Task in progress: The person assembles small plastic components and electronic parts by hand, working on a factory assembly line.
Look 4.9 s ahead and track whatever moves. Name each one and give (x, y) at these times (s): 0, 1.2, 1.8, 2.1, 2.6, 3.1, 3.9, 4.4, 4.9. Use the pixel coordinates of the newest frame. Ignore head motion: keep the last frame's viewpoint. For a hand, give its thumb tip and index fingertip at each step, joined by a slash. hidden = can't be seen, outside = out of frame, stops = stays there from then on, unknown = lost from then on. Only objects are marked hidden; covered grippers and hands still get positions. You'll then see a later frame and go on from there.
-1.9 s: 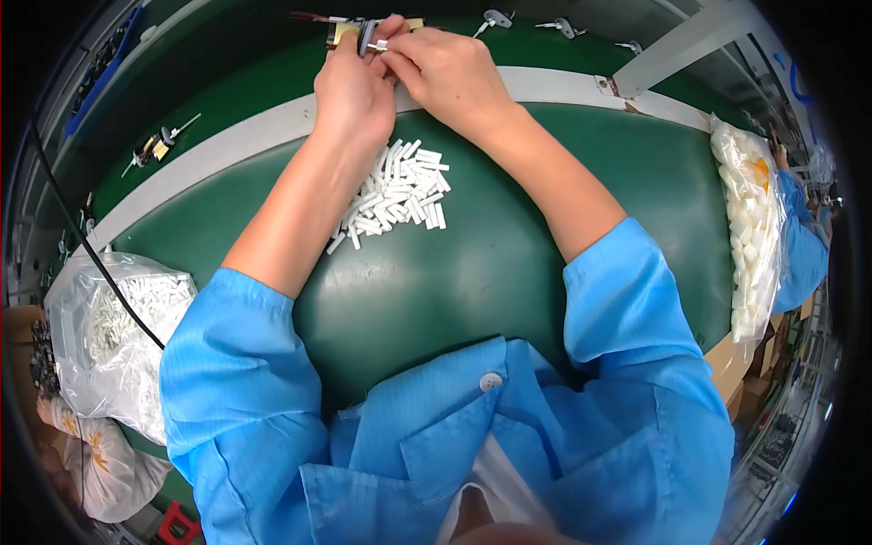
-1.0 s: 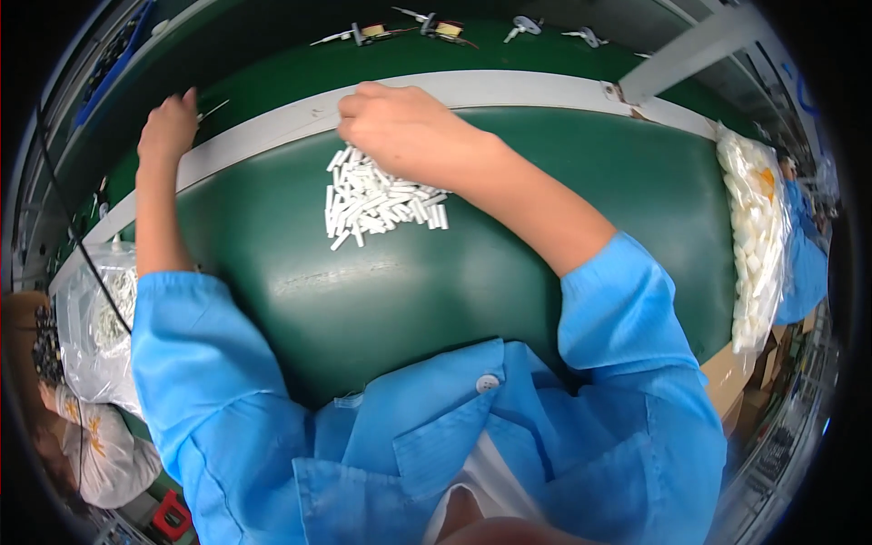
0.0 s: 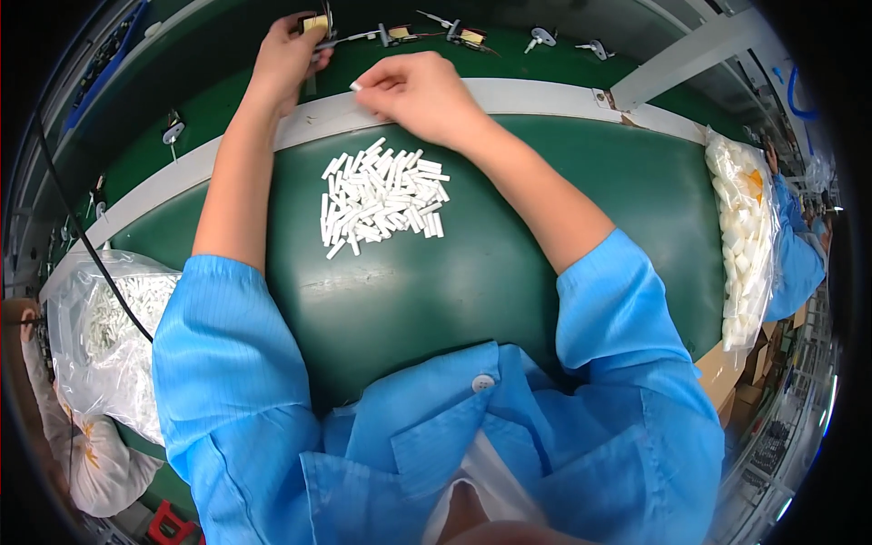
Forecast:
small motor with gray disc and shaft: (317, 29) (336, 48) (368, 31) stops
small motor with gray disc and shaft: (173, 129) (173, 129) (186, 124) (188, 123) (223, 95) (300, 37) (334, 50) (324, 53) (367, 45)
small motor with gray disc and shaft: (98, 198) (98, 198) (98, 198) (98, 198) (98, 198) (98, 198) (98, 198) (98, 198) (113, 175)
white plastic sleeve: (356, 87) (366, 53) hidden hidden hidden hidden hidden hidden hidden
white plastic sleeve: hidden hidden hidden hidden hidden (344, 83) (360, 57) hidden hidden
left hand: (311, 26)/(308, 22) (333, 43)/(350, 35) (275, 22)/(264, 32) (189, 103)/(172, 124) (217, 81)/(206, 82) (288, 31)/(304, 26) (327, 43)/(345, 35) (325, 33)/(328, 32) (153, 137)/(145, 136)
right hand: (356, 95)/(358, 89) (379, 65)/(386, 61) (346, 152)/(324, 145) (326, 170)/(329, 166) (309, 184)/(316, 179) (347, 96)/(351, 93) (366, 69)/(371, 56) (324, 150)/(313, 139) (329, 173)/(330, 166)

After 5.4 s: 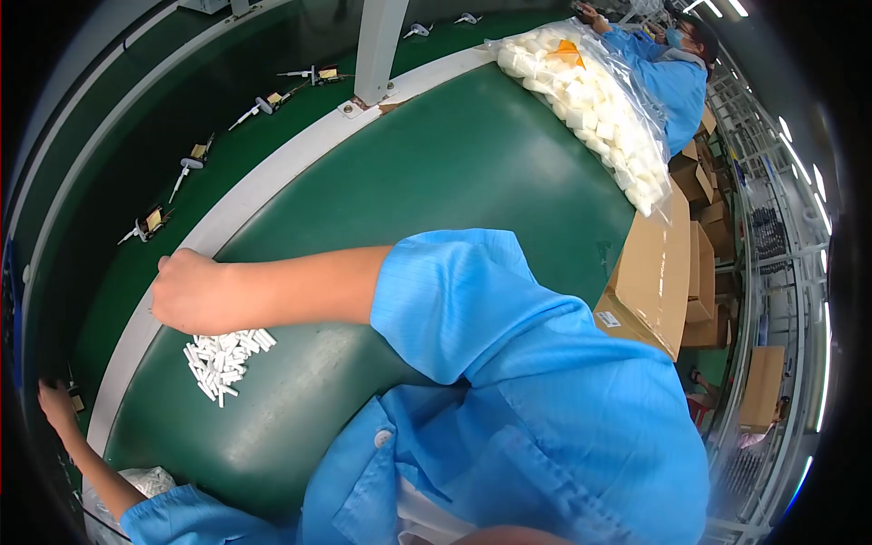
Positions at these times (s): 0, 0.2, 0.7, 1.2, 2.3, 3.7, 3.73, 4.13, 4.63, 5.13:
small motor with gray disc and shaft: (71, 399) (50, 312) (100, 283) (106, 285) (120, 274) stops
small motor with gray disc and shaft: hidden hidden (74, 401) (74, 401) hidden (104, 271) (106, 270) (112, 276) (114, 250) (151, 233)
small motor with gray disc and shaft: hidden hidden hidden (82, 412) (82, 412) (82, 412) (82, 412) (82, 412) (82, 412) (85, 370)
white plastic sleeve: hidden hidden (162, 274) (144, 246) hidden hidden hidden hidden hidden hidden
white plastic sleeve: hidden hidden hidden hidden hidden (161, 274) (163, 274) (144, 246) hidden hidden
left hand: (56, 386)/(49, 385) (47, 308)/(37, 293) (101, 251)/(106, 245) (119, 245)/(125, 232) (67, 370)/(66, 345) (104, 256)/(110, 245) (106, 254)/(112, 244) (119, 255)/(125, 239) (121, 232)/(121, 220) (80, 369)/(71, 351)
right hand: (192, 309)/(191, 307) (190, 303)/(190, 297) (171, 282)/(173, 271) (153, 254)/(158, 251) (184, 323)/(187, 319) (166, 286)/(171, 274) (167, 286)/(172, 274) (154, 257)/(157, 249) (163, 275)/(159, 256) (196, 304)/(188, 302)

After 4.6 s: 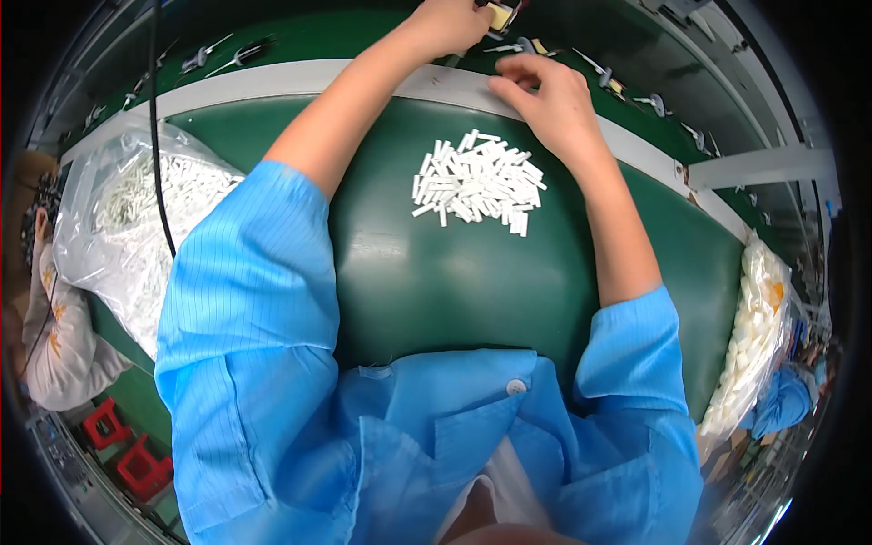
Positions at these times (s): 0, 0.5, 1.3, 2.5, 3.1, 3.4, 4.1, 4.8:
small motor with gray disc and shaft: (501, 16) (604, 82) stops
small motor with gray disc and shaft: (248, 54) (339, 26) (477, 17) (504, 30) (511, 47) stops
small motor with gray disc and shaft: (199, 59) (199, 59) (199, 59) (199, 59) (248, 38) (269, 32) (468, 10) (493, 32)
white plastic sleeve: hidden (477, 127) (493, 73) (515, 51) hidden hidden hidden hidden
white plastic sleeve: hidden hidden hidden hidden hidden hidden (483, 75) (510, 48)
left hand: (487, 11)/(491, 5) (283, 28)/(292, 9) outside/(478, 1) (506, 15)/(521, 23) outside (287, 12)/(267, 17) outside/(465, 1) (488, 23)/(502, 27)
right hand: (502, 80)/(510, 67) (499, 129)/(490, 118) (492, 82)/(492, 78) (510, 69)/(517, 56) (478, 134)/(461, 128) (474, 130)/(471, 127) (482, 85)/(484, 84) (519, 58)/(521, 53)

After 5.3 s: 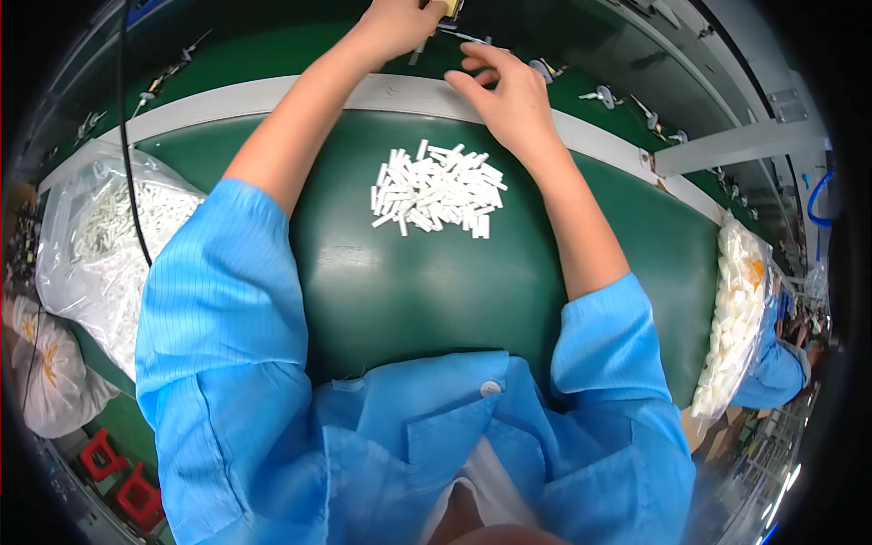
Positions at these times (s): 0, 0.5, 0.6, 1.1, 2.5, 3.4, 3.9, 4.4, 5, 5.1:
small motor with gray disc and shaft: (443, 8) (462, 27) stops
small motor with gray disc and shaft: (188, 54) hidden hidden hidden (383, 19) (442, 9) (395, 32) stops
small motor with gray disc and shaft: hidden hidden hidden hidden (171, 84) (171, 84) (171, 84) (200, 68) (418, 48) (410, 40)
left hand: outside/(440, 1) (224, 31)/(211, 29) (213, 41)/(193, 45) (246, 33)/(231, 27) (378, 12)/(397, 16) (444, 3)/(465, 8) (354, 5)/(355, 1) (201, 60)/(196, 59) (398, 37)/(428, 42) (392, 30)/(423, 34)
right hand: (460, 73)/(463, 57) (420, 151)/(420, 150) (413, 157)/(410, 154) (395, 165)/(397, 161) (406, 78)/(408, 78) (452, 60)/(461, 46) (490, 174)/(442, 139) (459, 147)/(450, 130) (459, 138)/(449, 128) (450, 118)/(446, 109)

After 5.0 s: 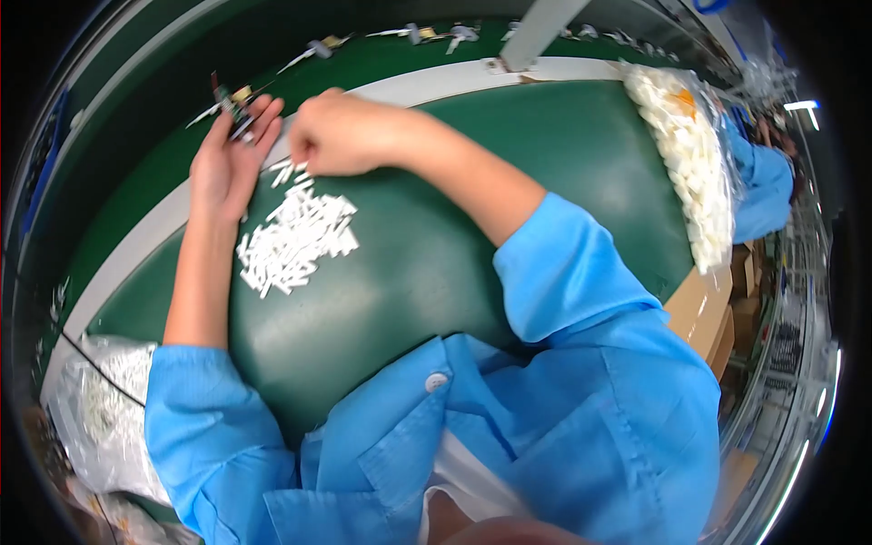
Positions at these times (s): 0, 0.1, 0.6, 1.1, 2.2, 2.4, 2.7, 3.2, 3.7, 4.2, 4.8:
small motor with gray disc and shaft: (236, 117) (226, 116) (193, 119) (200, 112) (241, 82) (250, 84) stops
white plastic sleeve: hidden (288, 147) (256, 136) (250, 146) hidden hidden hidden hidden hidden hidden hidden
left hand: (226, 112)/(252, 98) (219, 110)/(245, 95) (191, 112)/(205, 104) (192, 109)/(206, 101) (237, 80)/(234, 78) (247, 91)/(245, 80) (218, 154)/(219, 130) (329, 228)/(277, 167) (279, 210)/(254, 168) (273, 205)/(250, 166) (248, 211)/(243, 176)
right hand: (315, 162)/(305, 158) (298, 151)/(293, 145) (259, 146)/(264, 140) (253, 157)/(262, 154) (303, 169)/(283, 155) (304, 167)/(284, 159) (293, 158)/(282, 146) (271, 172)/(261, 145) (285, 198)/(266, 187) (280, 198)/(264, 186) (264, 192)/(263, 188)

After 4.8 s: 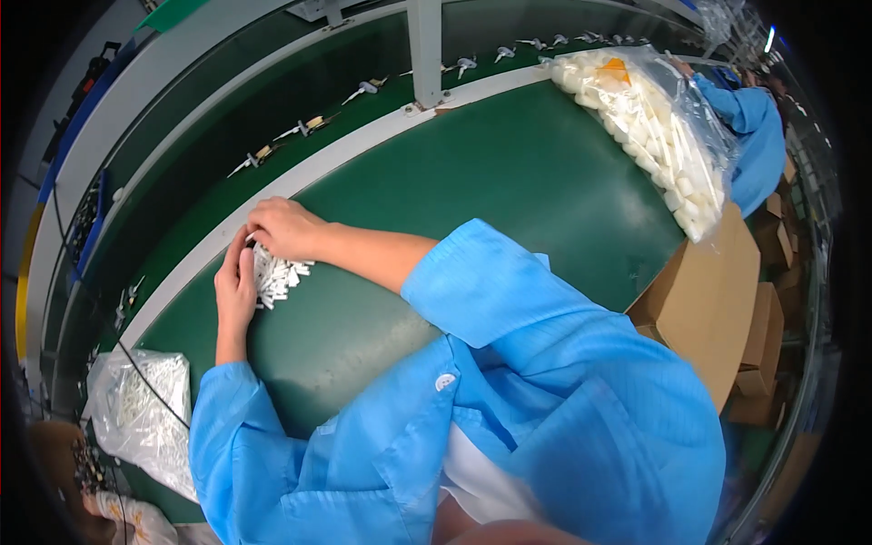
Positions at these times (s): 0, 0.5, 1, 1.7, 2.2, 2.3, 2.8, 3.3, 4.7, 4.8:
small motor with gray disc and shaft: (132, 292) (132, 292) (132, 292) (146, 274) (164, 248) (174, 227) (203, 174) (198, 180) (219, 186) (219, 186)
white plastic sleeve: (251, 237) (247, 226) (250, 223) (265, 201) (265, 208) (274, 203) (237, 189) (241, 201) hidden hidden
left hand: (248, 251)/(246, 228) (229, 240)/(233, 228) (247, 244)/(248, 228) (151, 258)/(144, 269) (164, 233)/(158, 248) (183, 222)/(173, 230) (204, 163)/(211, 156) (197, 172)/(202, 167) (187, 189)/(182, 196) (169, 207)/(162, 218)
right hand: (260, 238)/(260, 235) (252, 223)/(251, 217) (256, 222)/(250, 217) (269, 207)/(268, 200) (268, 211)/(269, 206) (275, 208)/(278, 203) (239, 195)/(242, 195) (244, 207)/(251, 204) (267, 237)/(255, 245) (267, 238)/(257, 247)

